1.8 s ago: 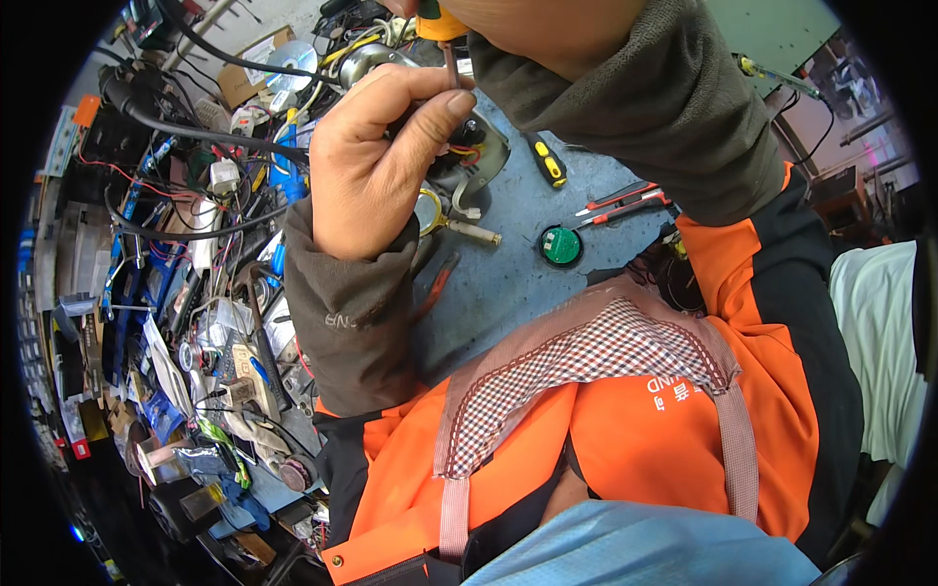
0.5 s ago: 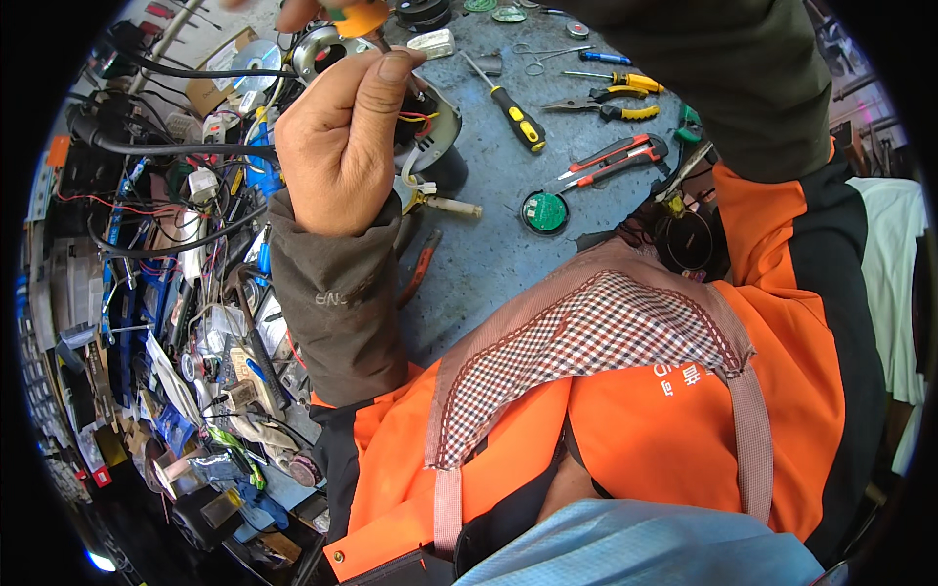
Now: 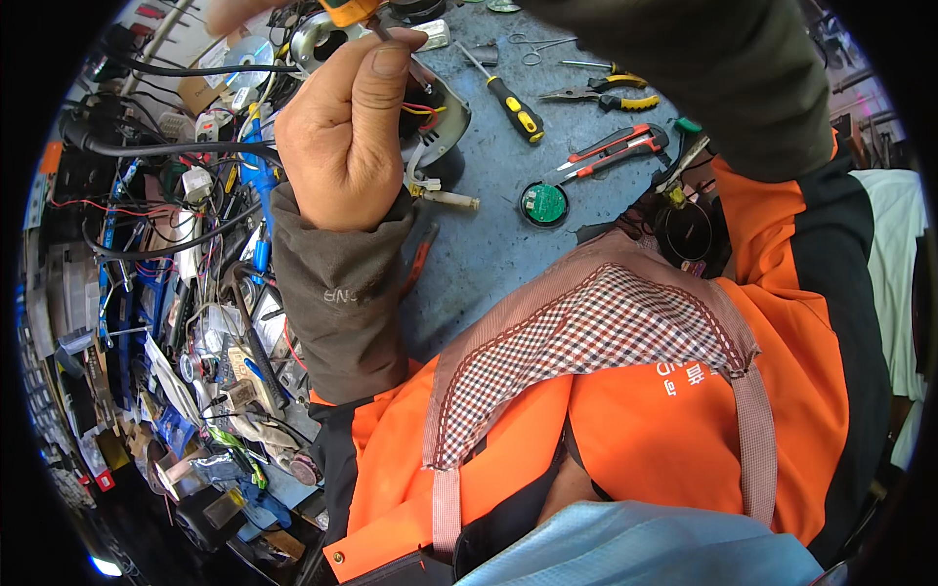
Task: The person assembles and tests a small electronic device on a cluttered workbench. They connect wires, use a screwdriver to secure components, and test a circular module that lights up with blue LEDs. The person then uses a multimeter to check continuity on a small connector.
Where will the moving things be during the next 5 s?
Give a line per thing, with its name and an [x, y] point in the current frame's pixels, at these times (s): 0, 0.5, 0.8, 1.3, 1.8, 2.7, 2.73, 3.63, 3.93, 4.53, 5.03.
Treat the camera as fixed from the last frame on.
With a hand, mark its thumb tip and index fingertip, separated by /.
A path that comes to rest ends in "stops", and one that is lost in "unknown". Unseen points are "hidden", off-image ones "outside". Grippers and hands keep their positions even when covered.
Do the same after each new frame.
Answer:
orange and green handled screwdriver: [353, 6] [359, 4] [361, 3] [280, 36] [311, 31] [317, 32] [307, 32] [384, 55] [572, 31] [668, 31] hidden
opened massage gun body with black handle: [425, 114] [420, 108] [419, 111] [400, 109] [404, 108] [405, 113] [402, 114] [405, 114] [411, 110] [379, 106] [379, 106]
left hand: [376, 50]/[418, 45] [369, 48]/[413, 51] [363, 52]/[403, 45] [326, 54]/[380, 51] [337, 50]/[384, 46] [331, 53]/[388, 58] [331, 54]/[386, 62] [345, 49]/[397, 40] [375, 64]/[390, 30] [297, 78]/[299, 56] [273, 84]/[271, 67]

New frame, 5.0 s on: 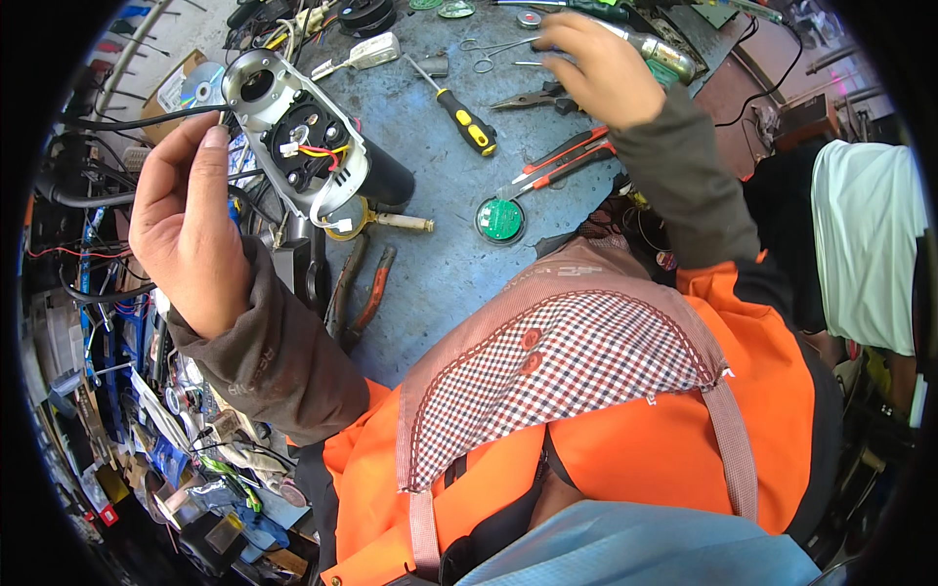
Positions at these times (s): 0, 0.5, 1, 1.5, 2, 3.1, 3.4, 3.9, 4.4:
opened massage gun body with black handle: [314, 146] [314, 146] [314, 146] [340, 144] [334, 145] [276, 155] [299, 152] [320, 150] [333, 135]
steel ring-handled forceps: [494, 50] [494, 50] outside [652, 63] [440, 119] [745, 186] [743, 227] [718, 177] [735, 123]
left hand: [211, 136]/[208, 116] [187, 145]/[182, 125] [225, 124]/[277, 98] [297, 163]/[343, 92] [292, 159]/[347, 70] [198, 154]/[285, 103] [224, 130]/[309, 93] [242, 121]/[311, 89] [230, 123]/[321, 86]
right hand: [554, 59]/[541, 42] [508, 43]/[469, 37] outside [690, 56]/outside [509, 100]/outside [746, 208]/[764, 147] [762, 241]/[756, 191] [715, 181]/[725, 151] [747, 149]/[737, 87]

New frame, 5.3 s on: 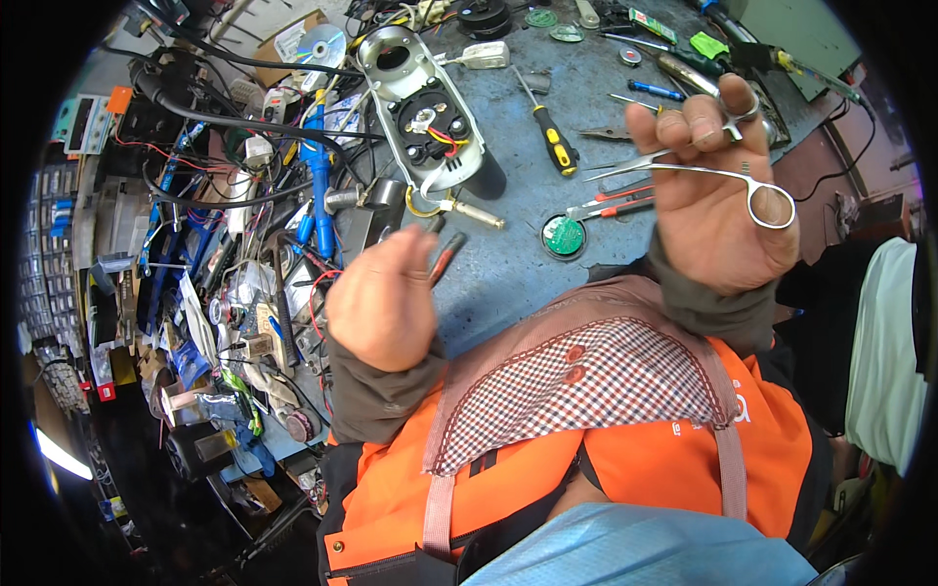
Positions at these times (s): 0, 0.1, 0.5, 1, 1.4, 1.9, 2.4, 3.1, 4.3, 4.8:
opened massage gun body with black handle: [429, 125] [429, 125] [429, 125] [429, 125] [427, 119] [351, 101] [336, 142] [430, 146] [498, 99] [499, 96]
steel ring-handled forceps: [686, 161] [698, 139] [449, 35] outside [655, 300] [608, 257] [497, 205] [523, 210] stops
round black display module with green circuit board: [563, 236] [563, 236] [563, 236] [563, 236] [563, 236] [563, 236] [563, 236] [549, 197] [589, 194] [605, 196]
left hand: [431, 239]/[414, 229] [387, 236]/[367, 239] [332, 180]/[305, 153] [380, 133]/[359, 108] [467, 160]/[440, 117] [308, 87]/[373, 77] [284, 118]/[348, 104] [491, 140]/[459, 119] [564, 131]/[508, 80] [556, 132]/[523, 85]
right hand: [775, 211]/[699, 67] [777, 185]/[708, 47] [538, 38]/outside [650, 21]/outside [658, 295]/[640, 266] [601, 245]/[576, 225] [513, 178]/[479, 164] [565, 195]/[551, 178] [586, 214]/[580, 141] [597, 216]/[596, 142]

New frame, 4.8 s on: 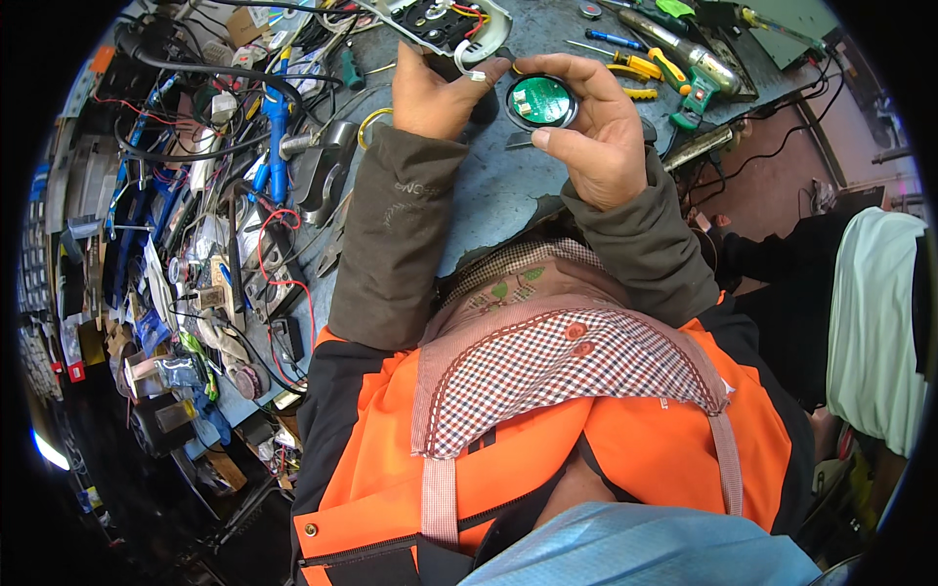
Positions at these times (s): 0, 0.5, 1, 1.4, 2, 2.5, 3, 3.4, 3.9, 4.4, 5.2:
opened massage gun body with black handle: [443, 25] [452, 15] [452, 15] [452, 15] [452, 15] [452, 15] [452, 15] [452, 15] [452, 15] [459, 9] [456, 2]
round black display module with green circuit board: [541, 103] [548, 98] [533, 81] [534, 79] [529, 70] [526, 76] [528, 75] [525, 75] [519, 72] [537, 56] [545, 65]
left hand: [503, 64]/[471, 23] [440, 81]/[438, 73] [463, 77]/[474, 74] [460, 79]/[468, 74] [461, 80]/[469, 76] [460, 84]/[471, 80] [458, 87]/[470, 81] [466, 89]/[474, 83] [448, 75]/[445, 68] [477, 32]/[478, 8] [487, 77]/[499, 61]
right hand: [538, 131]/[536, 61] [528, 133]/[542, 53] [510, 116]/[523, 45] [519, 108]/[525, 49] [523, 99]/[524, 38] [524, 101]/[523, 41] [524, 101]/[523, 41] [522, 103]/[522, 40] [517, 100]/[519, 37] [553, 66]/[539, 18] [563, 65]/[542, 26]

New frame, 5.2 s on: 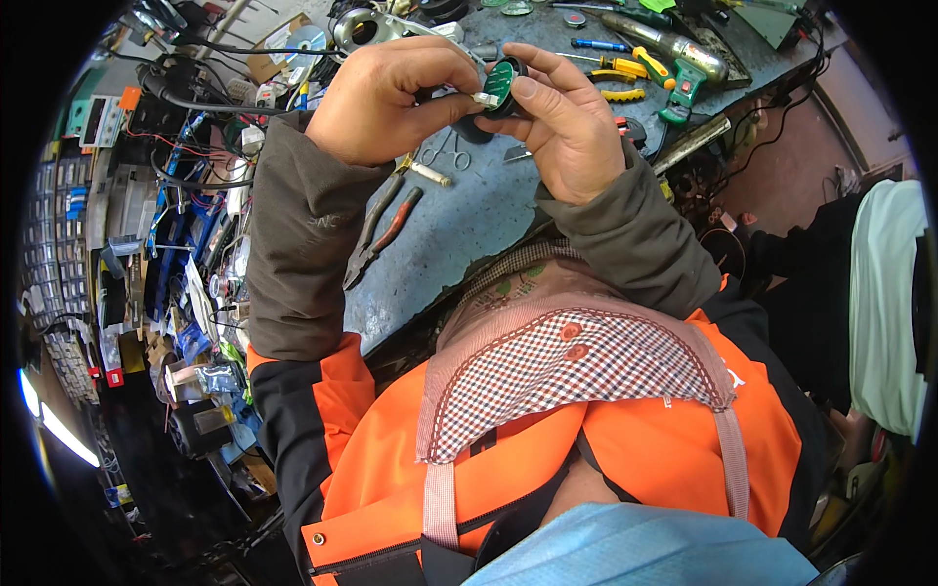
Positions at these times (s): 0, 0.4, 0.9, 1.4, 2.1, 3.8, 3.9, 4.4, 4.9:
opened massage gun body with black handle: [418, 44] [417, 50] [422, 48] [423, 47] [418, 44] [343, 60] [339, 62] [362, 60] [411, 69]
round black display module with green circuit board: [501, 86] [502, 90] [501, 89] [504, 90] [493, 88] [276, 74] [273, 77] [280, 73] [333, 29]
left hand: [462, 104]/[468, 88] [470, 114]/[467, 97] [477, 109]/[484, 88] [475, 107]/[473, 91] [475, 111]/[475, 83] [312, 41]/[361, 37] [310, 42]/[362, 39] [319, 41]/[366, 33] [378, 25]/[377, 30]
right hand: [525, 82]/[506, 48] [520, 85]/[503, 50] [523, 77]/[502, 51] [515, 81]/[502, 53] [495, 78]/[487, 53] [366, 131]/[342, 81] [358, 142]/[336, 91] [375, 132]/[359, 91] [441, 60]/[441, 9]

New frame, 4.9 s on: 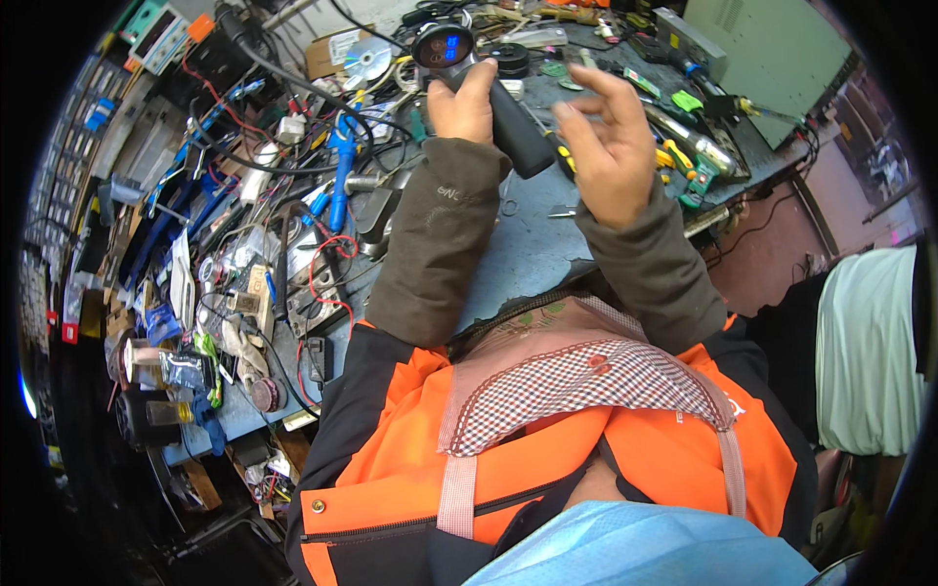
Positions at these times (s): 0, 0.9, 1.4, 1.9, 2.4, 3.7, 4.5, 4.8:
opened massage gun body with black handle: [498, 110] [513, 117] [532, 137] [540, 139] [542, 141] [535, 122] [505, 106] [508, 106]
round black display module with green circuit board: [443, 47] [580, 80] [553, 85] [570, 95] [564, 98] [609, 160] [557, 148] [556, 151]
left hand: [486, 60]/[477, 64] [526, 94]/[518, 81] [512, 75]/[539, 71] [537, 87]/[549, 82] [507, 81]/[561, 86] [524, 116]/[535, 97] [491, 80]/[510, 84] [498, 82]/[512, 87]
right hand: [557, 113]/[571, 72] [565, 105]/[581, 52] [553, 122]/[557, 57] [562, 111]/[582, 69] [537, 129]/[582, 71] [570, 178]/[618, 129] [569, 169]/[558, 119] [561, 170]/[557, 118]

